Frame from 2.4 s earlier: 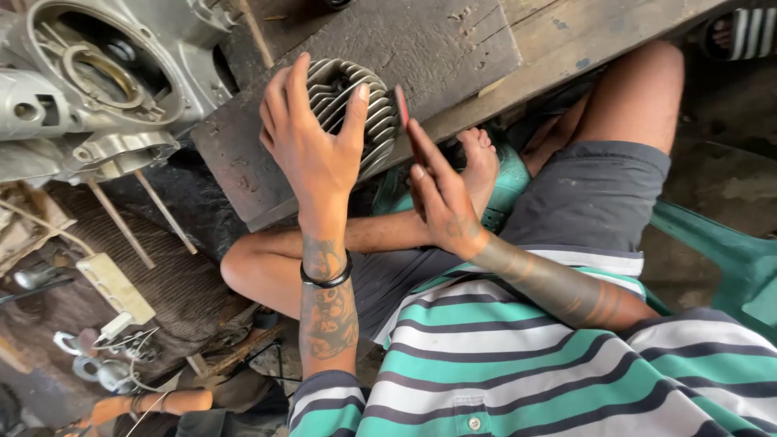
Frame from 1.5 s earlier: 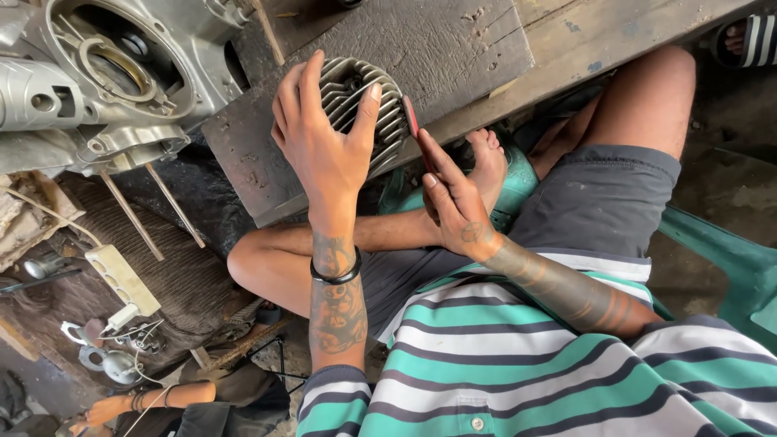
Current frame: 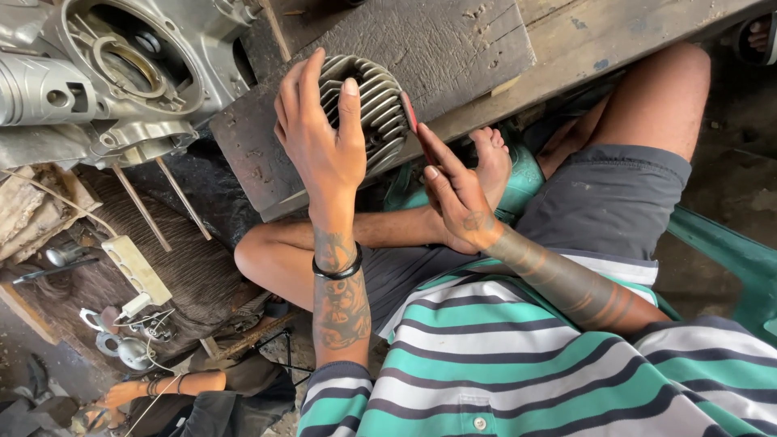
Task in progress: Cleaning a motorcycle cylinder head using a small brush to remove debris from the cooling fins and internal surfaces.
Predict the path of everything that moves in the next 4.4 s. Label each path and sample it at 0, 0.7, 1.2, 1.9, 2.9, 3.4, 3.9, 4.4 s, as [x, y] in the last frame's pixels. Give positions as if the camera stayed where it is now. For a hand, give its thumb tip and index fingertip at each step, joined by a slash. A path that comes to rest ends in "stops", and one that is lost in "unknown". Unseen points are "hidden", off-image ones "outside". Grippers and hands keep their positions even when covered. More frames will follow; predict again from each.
round finned metal cylinder head: [351, 115] [351, 115] [348, 117] [346, 118] [346, 128] [346, 127] [344, 126] [328, 137]
small red-pink brush: [415, 125] [417, 129] [410, 142] [419, 127] [451, 151] [444, 151] [419, 159] [501, 126]
left hand: [347, 84]/[324, 52] [350, 86]/[328, 55] [335, 93]/[327, 57] [336, 93]/[327, 56] [346, 103]/[344, 64] [348, 102]/[343, 62] [349, 102]/[343, 64] [324, 121]/[308, 83]
right hand: [429, 170]/[422, 128] [429, 171]/[424, 131] [430, 178]/[419, 143] [438, 166]/[429, 128] [468, 162]/[456, 142] [462, 155]/[450, 141] [438, 166]/[429, 150] [511, 145]/[507, 126]

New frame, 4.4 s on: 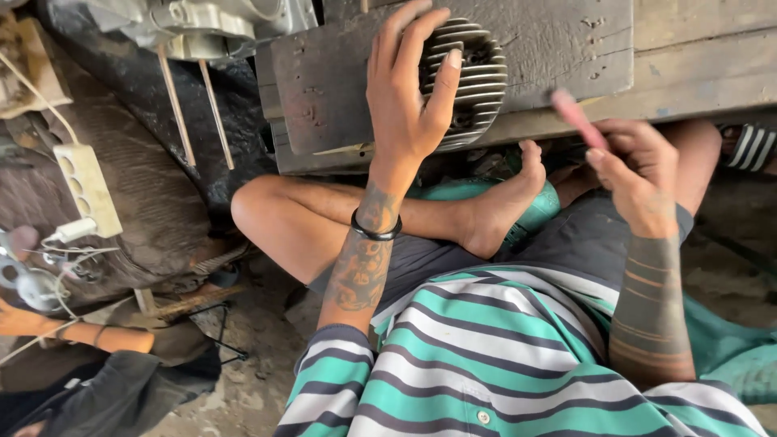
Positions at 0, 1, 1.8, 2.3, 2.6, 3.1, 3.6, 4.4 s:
round finned metal cylinder head: [444, 83] [439, 78] [438, 82] [438, 79] [442, 80] [453, 78] [461, 79] [451, 83]
small red-pink brush: [588, 131] [537, 102] [567, 105] [564, 112] [562, 117] [543, 144] [517, 148] [536, 109]
left hand: [452, 63]/[447, 19] [422, 88]/[428, 89] [420, 93]/[426, 92] [418, 90]/[424, 88] [418, 93]/[430, 90] [419, 91]/[430, 91] [422, 89]/[431, 88] [416, 99]/[424, 96]
right hand: [593, 151]/[592, 133] [703, 117]/[653, 112] [628, 120]/[587, 90] unknown

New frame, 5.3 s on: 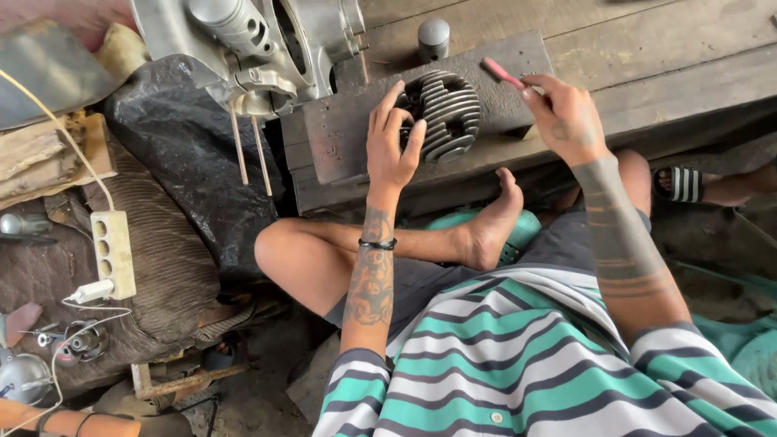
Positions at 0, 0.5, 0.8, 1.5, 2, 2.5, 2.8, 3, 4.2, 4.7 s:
round finned metal cylinder head: [435, 115] [433, 117] [435, 117] [446, 78] [429, 82] [430, 94] [416, 98] [416, 98] [417, 99] [413, 107]
small red-pink brush: [512, 80] [513, 115] [507, 122] [557, 121] [501, 146] [460, 161] [476, 128] [510, 77] [476, 122] [493, 101]
left hand: [422, 125]/[413, 129] [460, 165]/[425, 117] [435, 157]/[435, 117] [443, 81]/[417, 64] [399, 59]/[397, 70] [409, 73]/[381, 78] [391, 101]/[378, 80] [389, 105]/[375, 82] [388, 109]/[378, 85] [392, 120]/[371, 97]
right hand: [519, 100]/[517, 91] [525, 130]/[521, 121] [520, 136]/[512, 128] [562, 136]/[546, 133] [511, 170]/[502, 150] [482, 180]/[472, 155] [496, 149]/[484, 124] [523, 112]/[511, 85] [501, 136]/[489, 115] [498, 135]/[489, 114]

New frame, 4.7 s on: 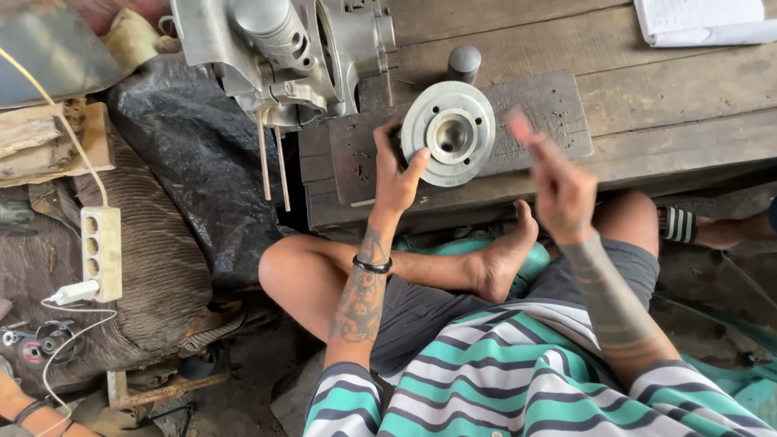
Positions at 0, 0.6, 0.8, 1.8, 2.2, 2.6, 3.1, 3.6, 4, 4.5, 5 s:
small red-pink brush: [528, 135] [496, 161] [513, 147] [484, 176] [502, 155] [472, 185] [504, 145] [479, 165] [483, 153] [491, 134] [466, 150]
left hand: [427, 145]/[405, 117] [434, 153]/[396, 99] [427, 149]/[400, 103] [427, 154]/[401, 109] [420, 153]/[391, 100] [416, 146]/[396, 104] [414, 144]/[397, 106] [412, 142]/[396, 106] [412, 142]/[397, 105] [410, 142]/[398, 106] [404, 141]/[397, 105]
right hand: [528, 169]/[522, 147] [499, 186]/[488, 160] [523, 178]/[517, 155] [507, 194]/[496, 172] [518, 182]/[509, 158] [494, 203]/[481, 178] [502, 179]/[491, 153] [499, 184]/[488, 160] [487, 186]/[480, 161] [490, 167]/[480, 138] [486, 176]/[474, 150]

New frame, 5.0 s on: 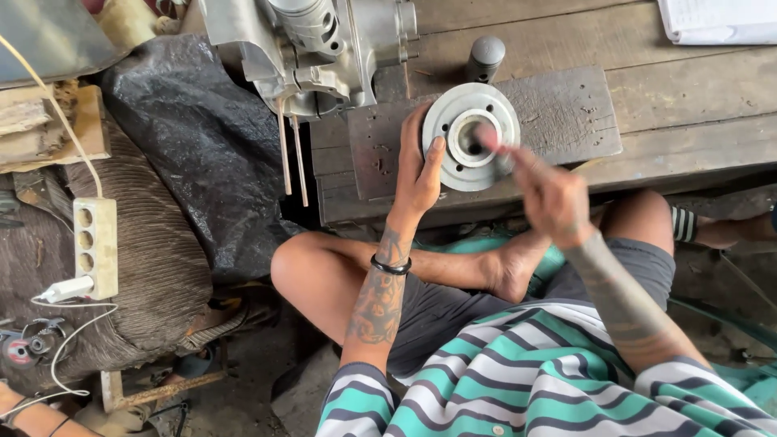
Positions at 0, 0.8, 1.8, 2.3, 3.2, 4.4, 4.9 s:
small red-pink brush: [499, 147] [485, 125] [453, 137] [448, 141] [497, 119] [490, 112] [504, 115]
left hand: [438, 136]/[429, 98] [414, 140]/[427, 99] [414, 144]/[427, 99] [416, 144]/[428, 97] [419, 146]/[430, 98] stops
right hand: [519, 175]/[508, 147] [506, 149]/[492, 121] [490, 151]/[476, 130] [483, 146]/[473, 137] [513, 148]/[502, 123] [503, 158]/[495, 136] [515, 150]/[503, 123]

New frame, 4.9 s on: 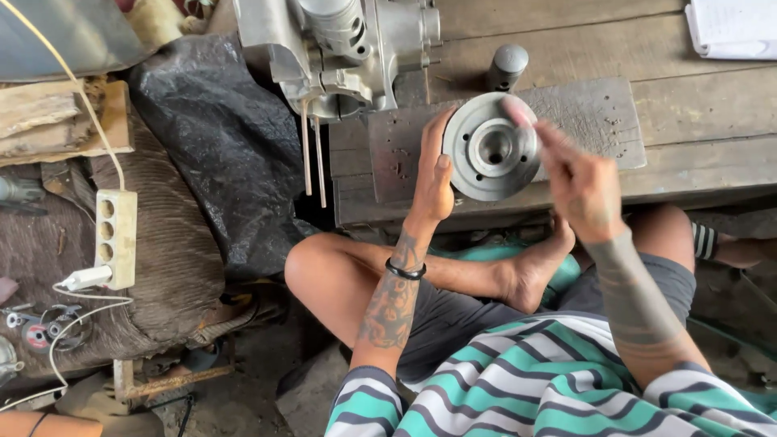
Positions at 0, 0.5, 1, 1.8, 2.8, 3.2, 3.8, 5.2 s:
small red-pink brush: [529, 123] [488, 165] [503, 171] [538, 150] [526, 170] [561, 138] [564, 141] [532, 160]
left hand: [446, 154]/[453, 102] [448, 154]/[455, 105] [447, 154]/[454, 103] [458, 142]/[453, 101] [459, 142]/[455, 103] [459, 142]/[454, 104] [459, 142]/[455, 103] [466, 144]/[453, 104]
right hand: [539, 158]/[529, 131] [522, 182]/[511, 161] [529, 194]/[520, 166] [537, 190]/[531, 162] [542, 191]/[533, 166] [550, 180]/[542, 156] [550, 178]/[542, 149] [550, 192]/[545, 165]

